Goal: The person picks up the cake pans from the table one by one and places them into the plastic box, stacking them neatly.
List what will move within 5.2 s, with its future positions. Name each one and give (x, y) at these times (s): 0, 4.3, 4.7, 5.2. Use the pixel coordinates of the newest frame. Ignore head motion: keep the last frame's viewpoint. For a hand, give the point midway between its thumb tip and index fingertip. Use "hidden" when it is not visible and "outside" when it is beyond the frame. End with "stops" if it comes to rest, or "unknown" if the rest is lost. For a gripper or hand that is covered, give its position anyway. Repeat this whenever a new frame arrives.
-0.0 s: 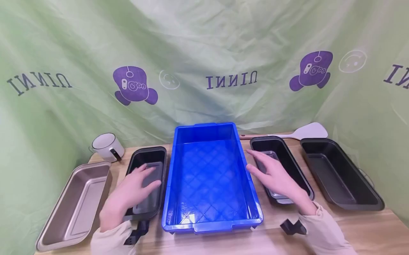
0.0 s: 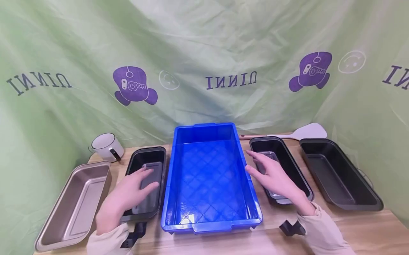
rose-gold loaf pan: (76, 205) (79, 185) (101, 164) (146, 141)
left hand: (155, 177) (59, 232) (76, 210) (124, 181)
right hand: (249, 159) (244, 169) stops

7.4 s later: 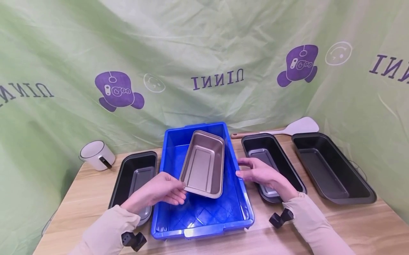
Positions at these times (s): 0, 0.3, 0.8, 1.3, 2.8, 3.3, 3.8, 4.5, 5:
left hand: (186, 192) (187, 199) (187, 202) (178, 189) (93, 210) (83, 222) (99, 233) (112, 232) (110, 231)

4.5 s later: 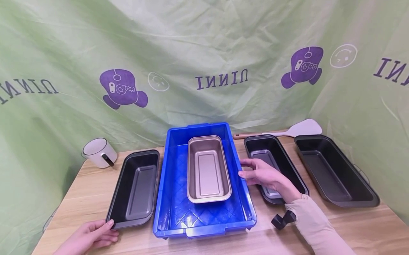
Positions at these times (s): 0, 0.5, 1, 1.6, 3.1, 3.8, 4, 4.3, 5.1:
black loaf pan: (135, 188) (135, 189) (134, 187) (133, 186) (145, 157) (175, 147) (184, 147) (196, 157) (203, 163)
left hand: (114, 230) (112, 229) (112, 227) (112, 224) (126, 196) (156, 180) (166, 178) (177, 183) (185, 192)

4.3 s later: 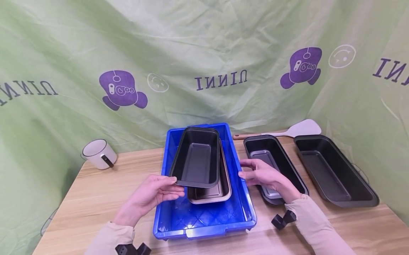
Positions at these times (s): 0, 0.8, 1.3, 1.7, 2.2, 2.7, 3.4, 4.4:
black loaf pan: (196, 157) (203, 164) (204, 166) stops
left hand: (177, 183) (185, 192) (185, 198) (186, 200) (184, 188) (156, 165) (162, 174) (165, 177)

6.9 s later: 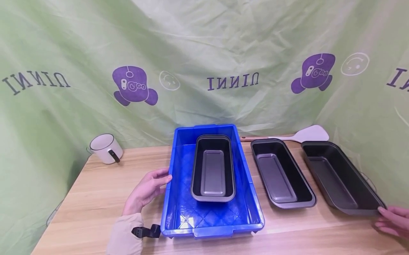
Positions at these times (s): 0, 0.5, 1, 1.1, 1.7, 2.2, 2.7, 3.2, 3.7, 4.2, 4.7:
black loaf pan: hidden hidden (339, 177) (338, 177) (339, 176) (342, 166) (314, 154) (284, 146) (255, 143) (233, 145) (219, 156)

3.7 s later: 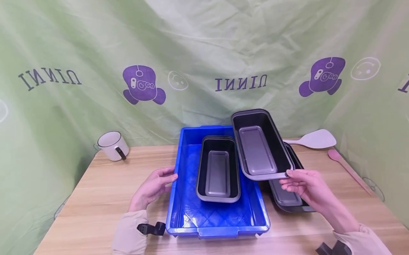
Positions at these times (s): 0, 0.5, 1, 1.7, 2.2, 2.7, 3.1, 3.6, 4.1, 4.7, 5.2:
black loaf pan: (261, 145) (240, 146) (225, 157) (221, 163) (216, 168) stops
right hand: (288, 177) (264, 176) (245, 178) (240, 192) (235, 197) (233, 179) (244, 171) (282, 173) (326, 186) (326, 213) (321, 212)

